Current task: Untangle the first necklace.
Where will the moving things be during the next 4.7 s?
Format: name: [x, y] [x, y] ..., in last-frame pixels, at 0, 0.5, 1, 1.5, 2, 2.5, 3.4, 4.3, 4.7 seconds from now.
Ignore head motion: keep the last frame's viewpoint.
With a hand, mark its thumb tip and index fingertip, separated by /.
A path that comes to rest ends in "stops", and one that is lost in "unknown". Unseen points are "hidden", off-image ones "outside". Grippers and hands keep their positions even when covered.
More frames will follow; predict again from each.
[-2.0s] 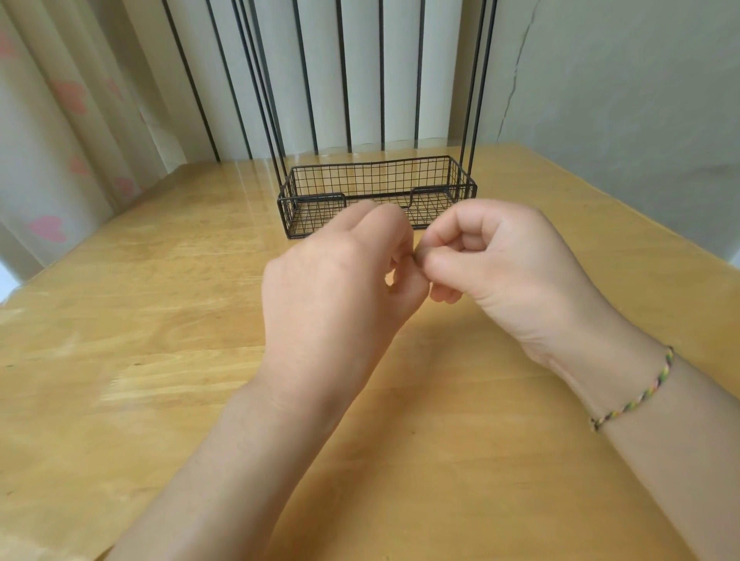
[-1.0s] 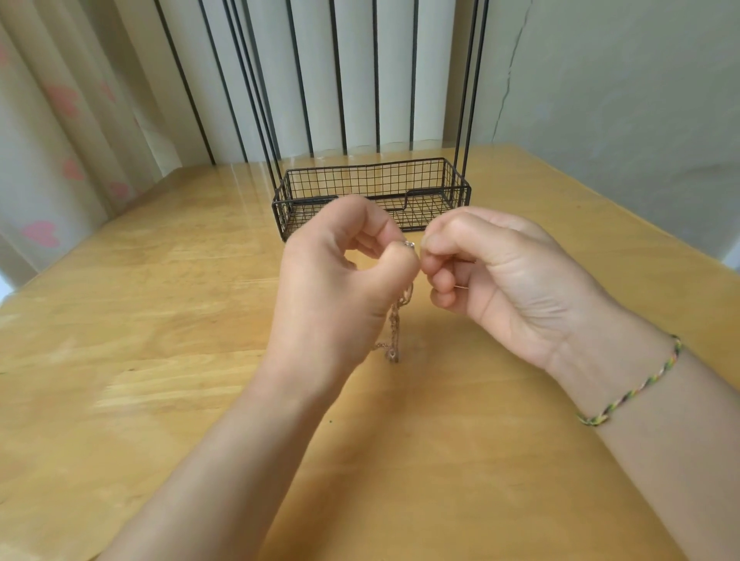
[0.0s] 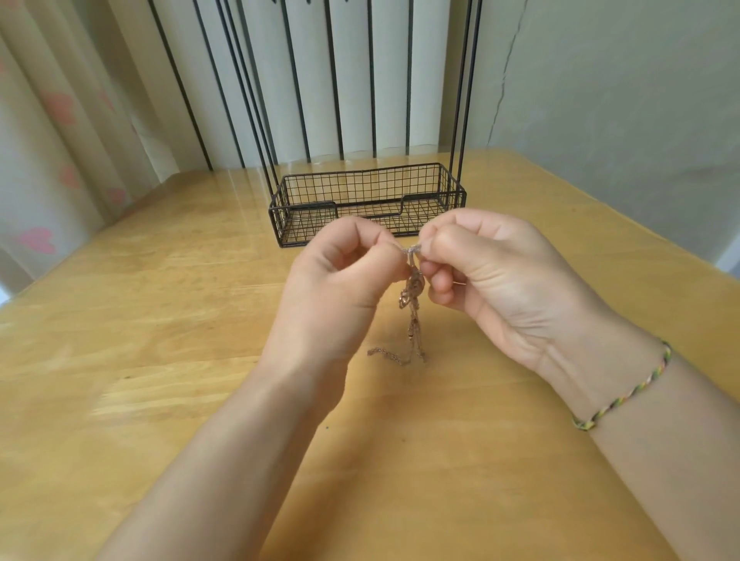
tangled chain necklace with pendants: [412, 294] [391, 292] [387, 281] [399, 279] [401, 313] [419, 295] [399, 298] [397, 285] [399, 287]
left hand: [407, 255]/[403, 257] [393, 251]/[373, 254] [361, 244]/[354, 246] [380, 261]/[397, 255] [394, 270]/[398, 253] [406, 256]/[411, 278] [385, 259]/[399, 277] [383, 264]/[398, 270] [393, 272]/[408, 274]
right hand: [415, 256]/[418, 259] [412, 259]/[418, 262] [417, 257]/[427, 255] [418, 253]/[427, 254] [425, 242]/[432, 244] [426, 264]/[437, 249] [412, 289]/[406, 291] [419, 290]/[415, 282] [426, 281]/[424, 277]

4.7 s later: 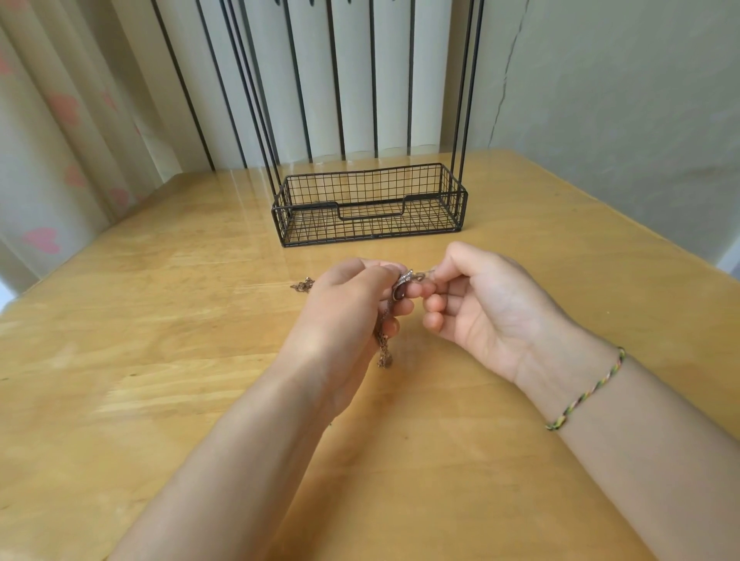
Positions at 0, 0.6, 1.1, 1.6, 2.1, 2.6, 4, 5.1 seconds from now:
tangled chain necklace with pendants: [401, 286] [416, 284] [413, 280] [403, 272] [397, 273] [392, 277] [394, 281] [411, 266]
left hand: [396, 271]/[411, 273] [408, 279]/[416, 279] [404, 282]/[402, 269] [398, 278]/[404, 254] [394, 290]/[411, 243] [388, 295]/[398, 266] [402, 263]/[410, 260] [402, 261]/[410, 266]
right hand: [428, 280]/[426, 276] [418, 274]/[421, 273] [411, 279]/[419, 268] [407, 264]/[406, 261] [401, 265]/[397, 254] [452, 218]/[440, 215] [413, 255]/[408, 243] [409, 260]/[411, 260]

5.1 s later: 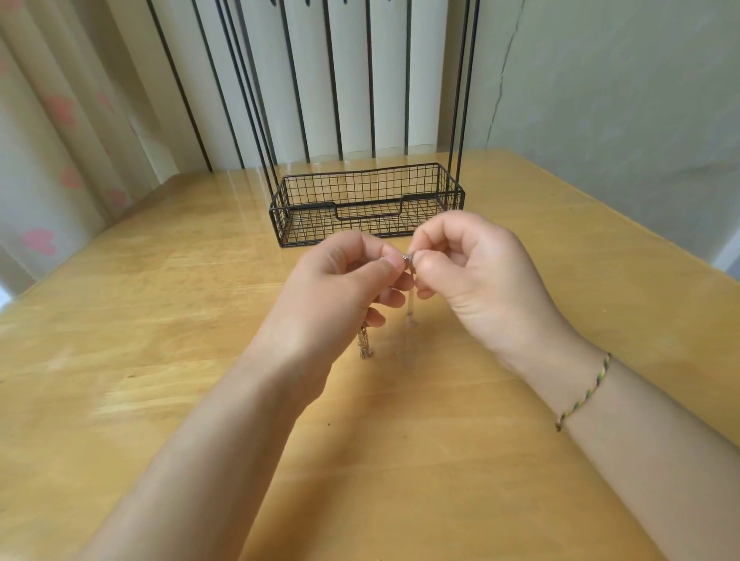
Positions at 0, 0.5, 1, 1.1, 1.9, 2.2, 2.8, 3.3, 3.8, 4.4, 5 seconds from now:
tangled chain necklace with pendants: [408, 266] [401, 253] [405, 250] [404, 250] [368, 342] [386, 289] [379, 294] [367, 255] [372, 278] [385, 283] [410, 277]
left hand: [399, 260]/[407, 265] [412, 251]/[422, 241] [400, 245]/[405, 253] [397, 243]/[402, 256] [401, 262]/[400, 273] [405, 258]/[408, 255] [389, 233]/[397, 241] [366, 232]/[364, 213] [365, 240]/[383, 223] [354, 223]/[383, 244] [413, 265]/[413, 265]
right hand: [406, 259]/[409, 259] [412, 251]/[415, 252] [409, 243]/[403, 240] [407, 245]/[401, 242] [418, 249]/[412, 253] [416, 255]/[413, 253] [421, 248]/[421, 248] [413, 253]/[417, 246] [414, 263]/[414, 260] [412, 260]/[417, 261] [415, 252]/[424, 252]

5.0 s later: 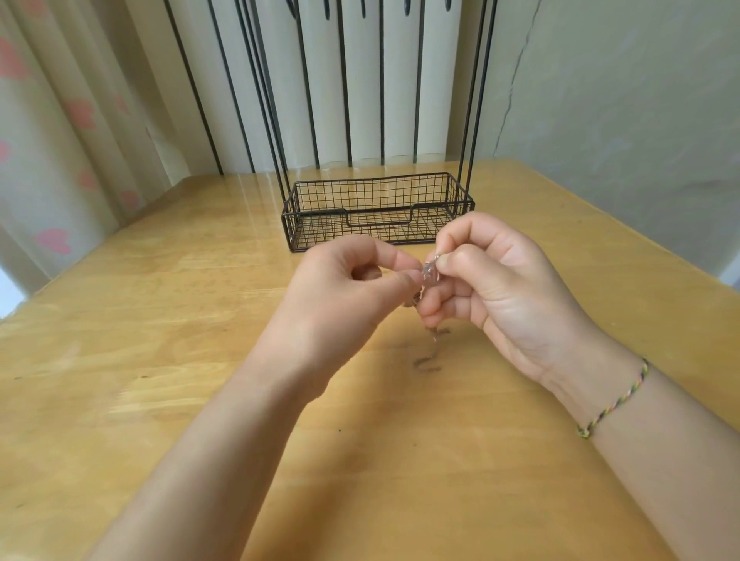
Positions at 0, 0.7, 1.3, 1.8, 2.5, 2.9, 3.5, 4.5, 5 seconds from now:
tangled chain necklace with pendants: [423, 287] [403, 296] [403, 292] [395, 288] [399, 280] [411, 284] [427, 291] [406, 297] [410, 309]
left hand: [426, 275]/[426, 275] [415, 264]/[415, 267] [404, 259]/[409, 261] [396, 254]/[401, 260] [398, 241]/[403, 243] [414, 256]/[418, 247] [435, 266]/[456, 251] [404, 247]/[408, 257] [437, 280]/[427, 269]
right hand: [427, 262]/[438, 262] [423, 267]/[427, 265] [426, 260]/[414, 239] [407, 271]/[402, 256] [408, 252]/[411, 249] [419, 246]/[422, 245] [443, 247]/[446, 250] [415, 264]/[415, 258] [418, 265]/[436, 259]

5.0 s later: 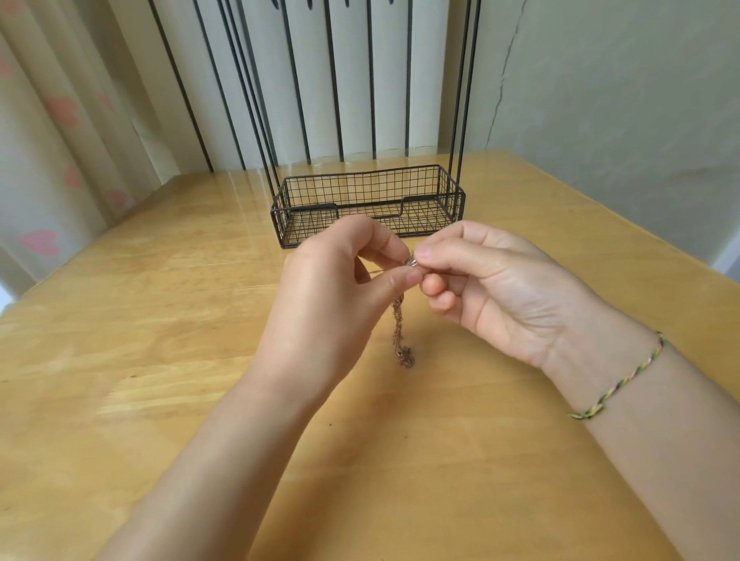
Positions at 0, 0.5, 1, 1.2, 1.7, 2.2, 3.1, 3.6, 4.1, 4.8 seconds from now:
tangled chain necklace with pendants: [399, 301] [404, 301] [400, 317] [403, 320] [419, 301] [407, 298] [384, 285] [387, 271] [383, 275] [408, 275]
left hand: [426, 271]/[414, 260] [403, 267]/[415, 249] [398, 271]/[419, 255] [392, 271]/[412, 260] [387, 267]/[393, 273] [379, 292]/[380, 274] [353, 256]/[359, 275] [335, 230]/[348, 249] [279, 222]/[295, 240] [393, 279]/[395, 287]
right hand: [406, 256]/[424, 250] [413, 279]/[408, 267] [438, 267]/[415, 275] [445, 268]/[428, 263] [438, 239]/[444, 223] [451, 239]/[459, 215] [395, 304]/[398, 303] [436, 276]/[419, 282] [404, 286]/[407, 286] [426, 266]/[430, 258]

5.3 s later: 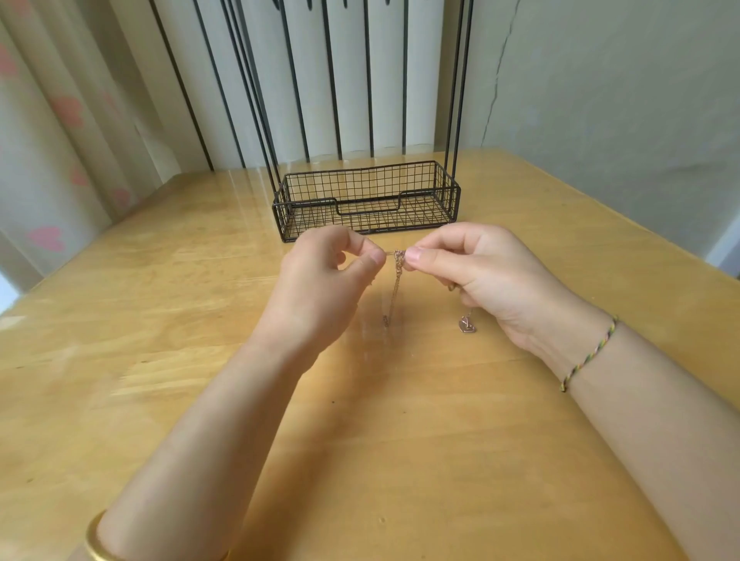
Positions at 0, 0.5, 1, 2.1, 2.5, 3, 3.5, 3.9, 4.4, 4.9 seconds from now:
tangled chain necklace with pendants: [399, 260] [408, 263] [403, 259] [393, 270] [418, 269] [417, 257] [411, 270] [416, 261] [417, 286] [421, 287]
left hand: [383, 245]/[382, 260] [403, 268]/[398, 253] [394, 245]/[396, 256] [377, 257]/[377, 261] [386, 268]/[405, 260] [384, 251]/[411, 245] [374, 248]/[390, 241] [381, 266]/[397, 250] [377, 263]/[390, 269] [387, 277]/[397, 263]
right hand: [403, 251]/[403, 259] [410, 243]/[406, 262] [404, 249]/[402, 253] [394, 262]/[399, 259] [421, 243]/[428, 238] [426, 224]/[435, 220] [416, 243]/[419, 230] [435, 227]/[437, 207] [416, 242]/[416, 237] [417, 245]/[423, 227]

